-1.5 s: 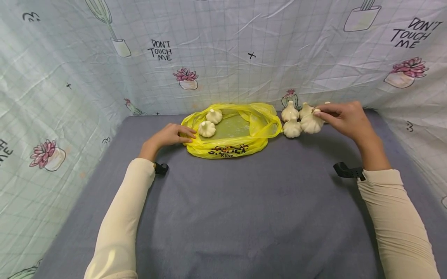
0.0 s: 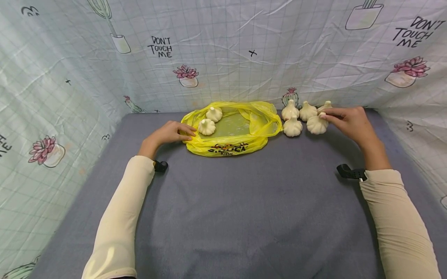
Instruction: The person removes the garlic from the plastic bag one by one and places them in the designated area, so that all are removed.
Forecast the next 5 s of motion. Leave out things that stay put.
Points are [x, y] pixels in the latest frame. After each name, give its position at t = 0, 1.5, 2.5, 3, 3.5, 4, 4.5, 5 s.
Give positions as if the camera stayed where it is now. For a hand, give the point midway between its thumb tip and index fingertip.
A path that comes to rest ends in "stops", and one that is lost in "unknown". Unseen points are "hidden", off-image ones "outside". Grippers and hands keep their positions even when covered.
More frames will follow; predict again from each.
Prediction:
right hand: [322, 115] [315, 119] [308, 107] [274, 111] [231, 113] [212, 109] [209, 110] [213, 112]

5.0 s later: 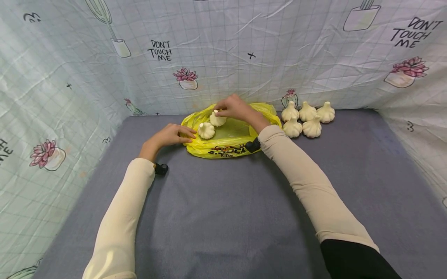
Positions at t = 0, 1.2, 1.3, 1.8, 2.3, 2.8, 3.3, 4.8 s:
white garlic bulb: [218, 119] [242, 124] [243, 125] [247, 127] [250, 128] [255, 129] [262, 128] [294, 123]
right hand: [213, 114] [239, 119] [240, 119] [244, 121] [249, 123] [255, 123] [262, 122] [298, 116]

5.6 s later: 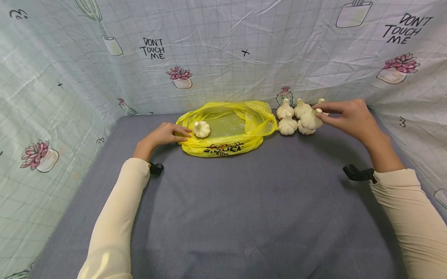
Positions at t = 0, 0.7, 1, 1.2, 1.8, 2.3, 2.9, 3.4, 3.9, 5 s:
white garlic bulb: [312, 119] [323, 119] [326, 121] [328, 122] [330, 123] [328, 124] stops
right hand: [317, 112] [330, 112] [332, 113] [334, 113] [334, 116] [331, 115] [328, 117] [325, 116] [323, 112] [243, 118]

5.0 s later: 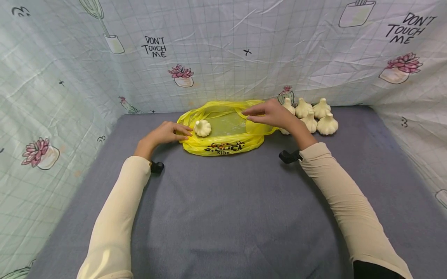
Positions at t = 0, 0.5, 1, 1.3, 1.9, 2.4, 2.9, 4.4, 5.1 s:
white garlic bulb: [203, 128] [203, 128] [203, 128] [203, 128] [203, 129] [208, 125] [213, 123] [229, 125] [243, 127]
right hand: [245, 117] [212, 118] [199, 120] [196, 122] [196, 123] [202, 119] [208, 117] [226, 120] [241, 122]

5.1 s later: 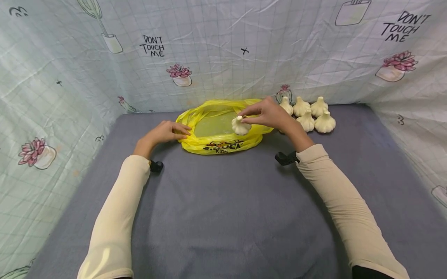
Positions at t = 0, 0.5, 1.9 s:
white garlic bulb: [241, 126] [251, 129] [283, 136]
right hand: [240, 121] [249, 123] [283, 131]

